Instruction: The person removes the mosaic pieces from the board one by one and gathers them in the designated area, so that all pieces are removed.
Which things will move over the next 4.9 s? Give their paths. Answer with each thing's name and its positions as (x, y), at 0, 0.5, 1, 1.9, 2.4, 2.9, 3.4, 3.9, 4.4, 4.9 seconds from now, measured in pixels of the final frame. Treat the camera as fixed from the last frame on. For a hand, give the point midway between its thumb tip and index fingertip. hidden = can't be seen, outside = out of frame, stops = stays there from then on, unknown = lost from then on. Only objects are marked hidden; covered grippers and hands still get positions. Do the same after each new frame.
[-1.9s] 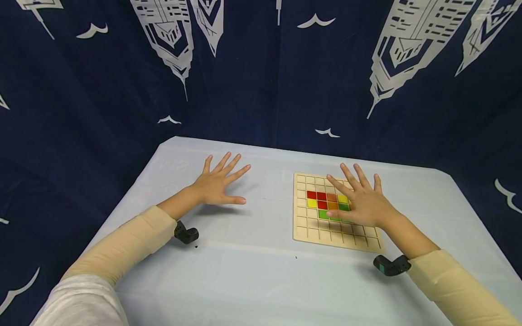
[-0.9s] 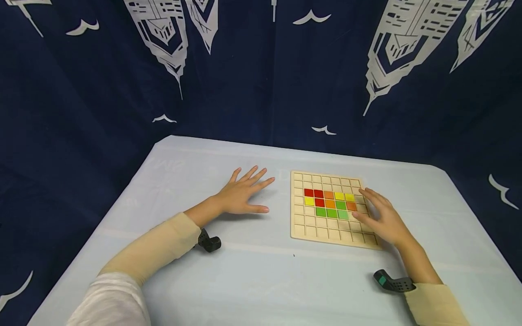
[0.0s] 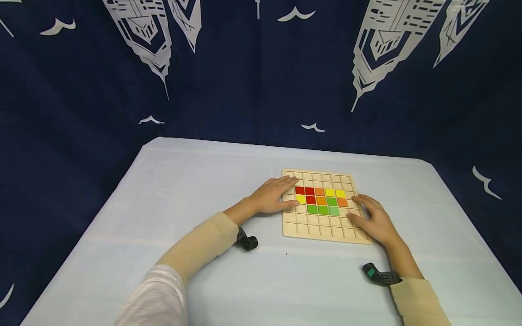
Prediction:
red square mosaic tile: (300, 190) (300, 190) (300, 190) (300, 190) (300, 190) (300, 188) (301, 189) (296, 186) (283, 185) (275, 186)
left hand: (304, 191) (306, 186) (306, 189) (307, 190) (307, 190) (307, 189) (308, 188) (301, 182) (288, 181) (280, 182)

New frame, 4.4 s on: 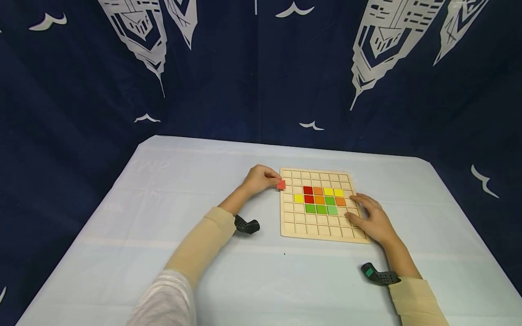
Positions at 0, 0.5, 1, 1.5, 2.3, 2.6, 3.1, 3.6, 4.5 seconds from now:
red square mosaic tile: (281, 185) (273, 185) stops
left hand: (286, 180) (278, 181) (277, 183) (276, 184) (284, 180) (292, 180) (303, 183) (310, 185) (314, 189)

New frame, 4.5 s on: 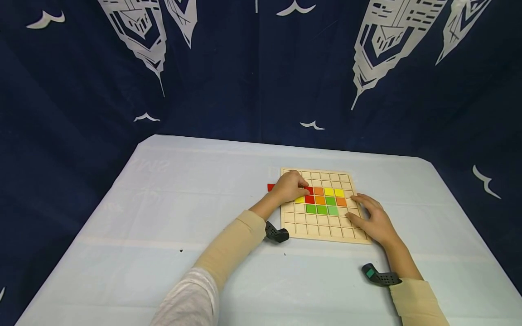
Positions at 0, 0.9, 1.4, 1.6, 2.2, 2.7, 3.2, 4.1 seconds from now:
red square mosaic tile: (309, 190) (309, 190) (310, 189) (310, 190) (307, 188) (293, 186) (282, 185) (263, 187)
left hand: (315, 189) (315, 189) (315, 189) (316, 187) (311, 184) (298, 182) (286, 182) (268, 183)

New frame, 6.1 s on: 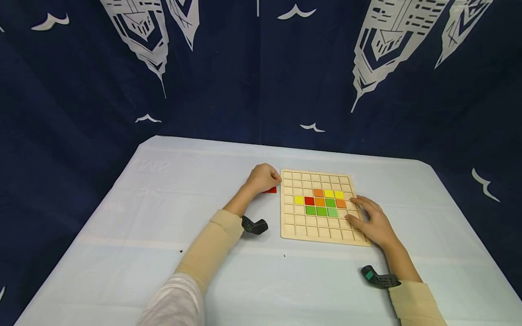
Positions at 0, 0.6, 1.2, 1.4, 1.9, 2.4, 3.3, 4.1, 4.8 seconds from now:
orange square mosaic tile: (318, 193) (318, 193) (318, 193) (318, 193) (319, 193) (320, 193) (320, 192) (306, 186) (294, 183)
left hand: (285, 182) (311, 186) (322, 190) (323, 192) (323, 193) (324, 192) (325, 190) (311, 182) (297, 178)

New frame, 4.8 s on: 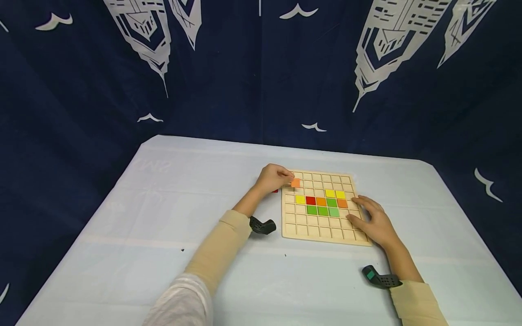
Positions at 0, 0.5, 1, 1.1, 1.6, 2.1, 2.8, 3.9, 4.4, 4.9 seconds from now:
orange square mosaic tile: (295, 183) (283, 181) (268, 181) (265, 182) (254, 186) (253, 188) (252, 188) hidden (253, 189) (253, 189)
left hand: (299, 178) (286, 176) (272, 177) (268, 178) (257, 181) (257, 183) (258, 182) (293, 183) (306, 186) (323, 188)

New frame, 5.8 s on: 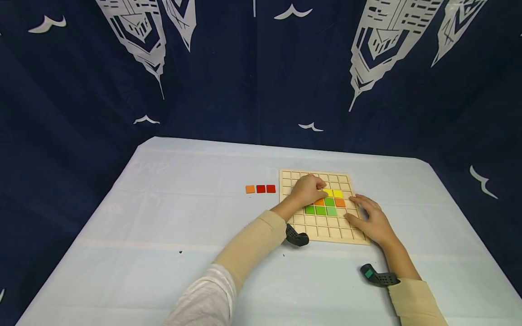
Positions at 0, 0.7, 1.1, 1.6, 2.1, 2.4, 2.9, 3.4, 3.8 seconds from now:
yellow square mosaic tile: (329, 193) (329, 193) (329, 193) (329, 192) (326, 192) (319, 190) (311, 189) (297, 186) (283, 187)
left hand: (333, 190) (332, 192) (332, 192) (334, 190) (330, 187) (323, 184) (314, 183) (300, 181) (286, 182)

